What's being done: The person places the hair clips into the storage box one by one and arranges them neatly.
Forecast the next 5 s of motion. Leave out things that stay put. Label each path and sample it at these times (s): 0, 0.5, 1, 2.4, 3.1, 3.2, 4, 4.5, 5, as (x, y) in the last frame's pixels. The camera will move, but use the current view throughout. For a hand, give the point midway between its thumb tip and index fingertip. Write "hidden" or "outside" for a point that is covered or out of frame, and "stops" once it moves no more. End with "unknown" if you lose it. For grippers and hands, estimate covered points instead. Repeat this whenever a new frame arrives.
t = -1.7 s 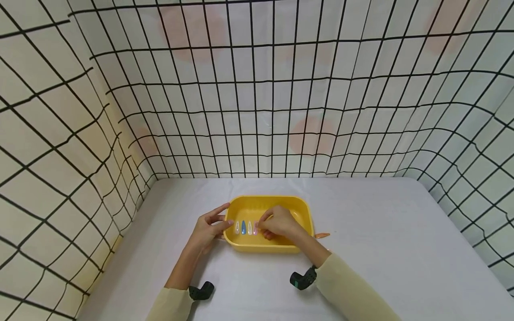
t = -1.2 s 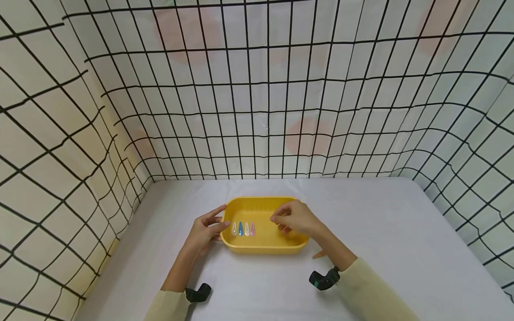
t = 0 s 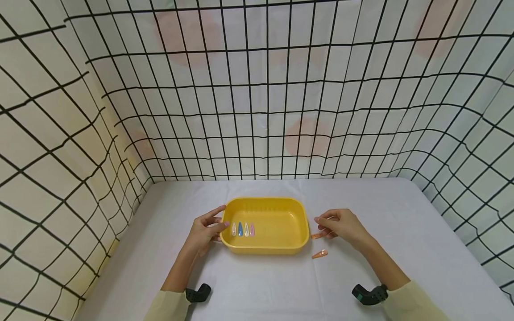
orange hair clip: (317, 236) (318, 236) (315, 234) (323, 231) (318, 220) (316, 217) (285, 217) (270, 221) (262, 227)
right hand: (319, 220) (324, 232) (321, 228) (325, 228) (319, 211) (316, 209) (286, 207) (271, 212) (265, 221)

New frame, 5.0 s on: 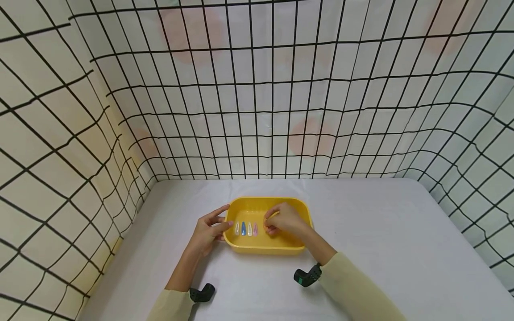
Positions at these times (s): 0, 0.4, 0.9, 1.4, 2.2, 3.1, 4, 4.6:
right hand: (268, 221) (265, 226) (266, 227) (269, 223) (297, 214) (327, 230) (329, 249) (326, 256)

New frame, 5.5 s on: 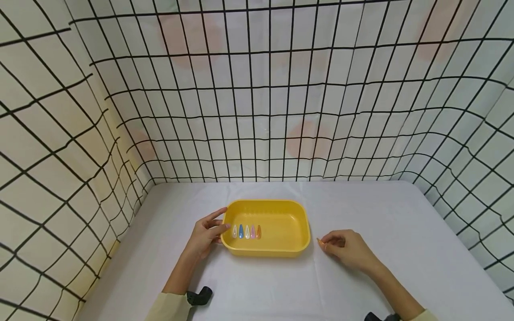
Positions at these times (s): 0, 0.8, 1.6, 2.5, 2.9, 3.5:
orange hair clip: (321, 243) (318, 222) (293, 219) (269, 226) (267, 230) (266, 232)
right hand: (325, 244) (321, 221) (296, 214) (271, 218) (270, 225) (269, 229)

